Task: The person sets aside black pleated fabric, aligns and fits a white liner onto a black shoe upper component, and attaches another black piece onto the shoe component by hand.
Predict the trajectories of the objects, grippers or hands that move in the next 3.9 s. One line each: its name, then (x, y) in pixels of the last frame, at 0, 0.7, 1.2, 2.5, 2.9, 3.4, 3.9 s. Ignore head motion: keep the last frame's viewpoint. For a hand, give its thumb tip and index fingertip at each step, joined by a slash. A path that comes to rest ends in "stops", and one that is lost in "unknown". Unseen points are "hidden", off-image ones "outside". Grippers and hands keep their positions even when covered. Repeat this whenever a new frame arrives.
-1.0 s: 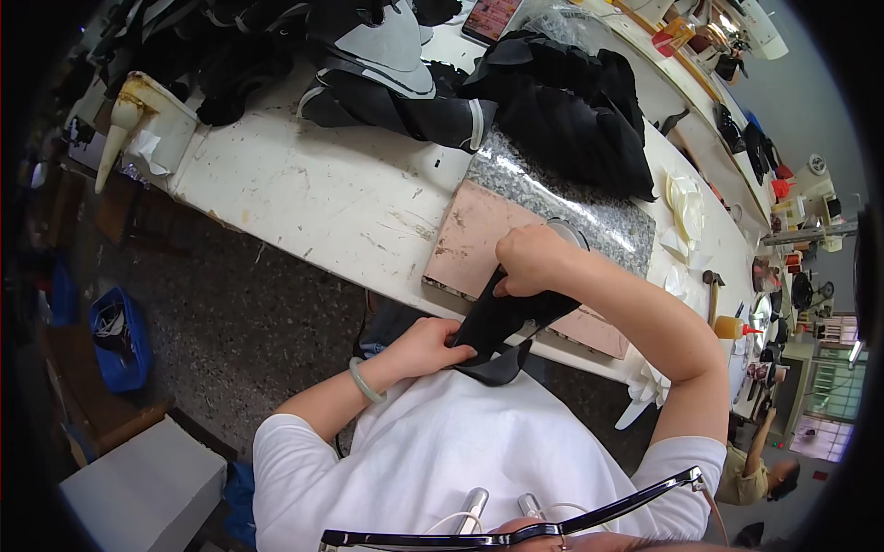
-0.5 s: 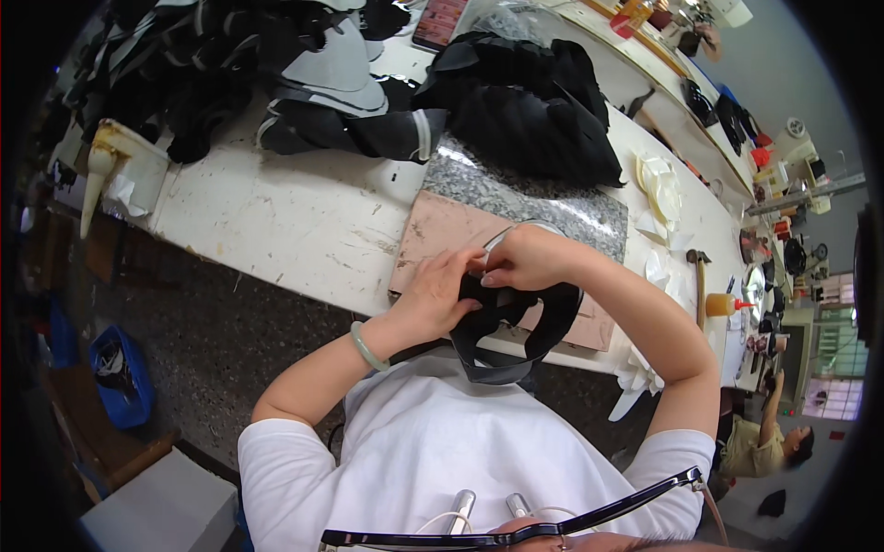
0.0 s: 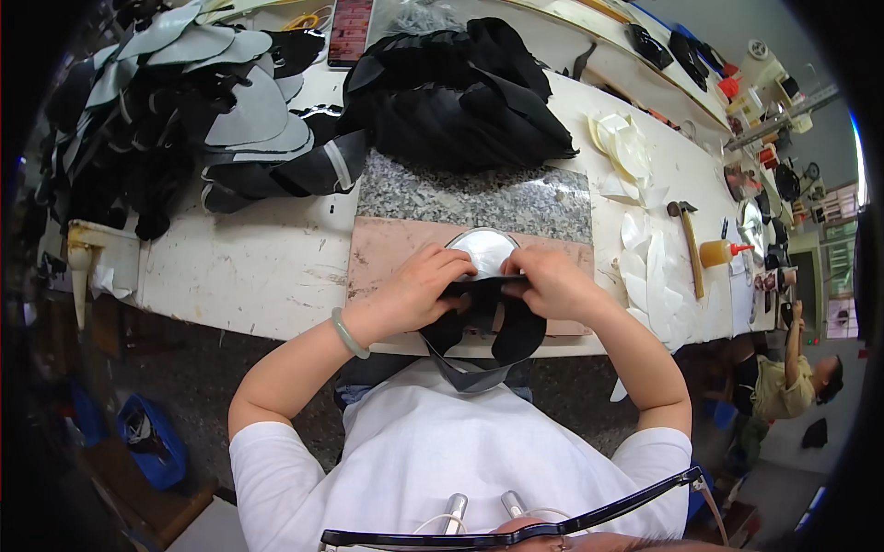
black shoe upper with white liner: (482, 306) (486, 314) (477, 314) (462, 311) stops
left hand: (454, 307)/(471, 279) (456, 313)/(482, 296) (446, 306)/(477, 294) (419, 324)/(423, 301) (446, 338)/(445, 299) (439, 335)/(436, 310) (425, 323)/(429, 298)
right hand: (516, 292)/(517, 275) (525, 342)/(524, 319) (516, 325)/(509, 307) (480, 306)/(483, 292) (485, 302)/(483, 294) (482, 324)/(479, 305) (497, 313)/(498, 294)

